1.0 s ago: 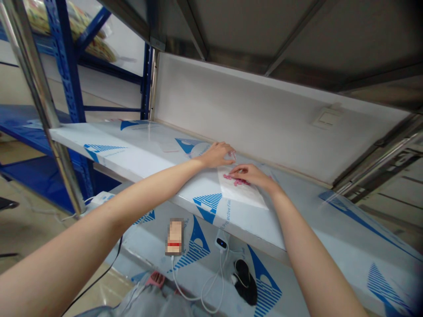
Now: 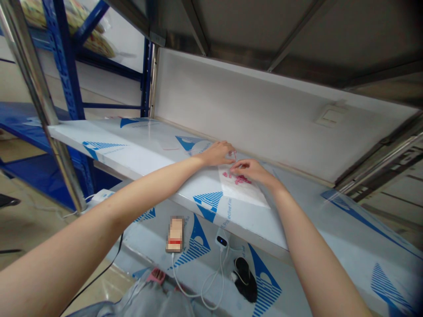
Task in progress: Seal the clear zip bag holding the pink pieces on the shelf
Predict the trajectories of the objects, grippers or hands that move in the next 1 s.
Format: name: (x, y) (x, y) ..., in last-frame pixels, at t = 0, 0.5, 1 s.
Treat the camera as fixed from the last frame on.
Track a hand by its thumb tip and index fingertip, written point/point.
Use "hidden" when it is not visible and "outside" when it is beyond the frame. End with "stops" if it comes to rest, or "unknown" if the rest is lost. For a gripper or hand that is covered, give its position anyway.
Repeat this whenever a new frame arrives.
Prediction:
small pink piece: (231, 169) (241, 157) hidden
right hand: (231, 171)/(231, 171) (238, 158)/(240, 159) (231, 173)/(230, 172)

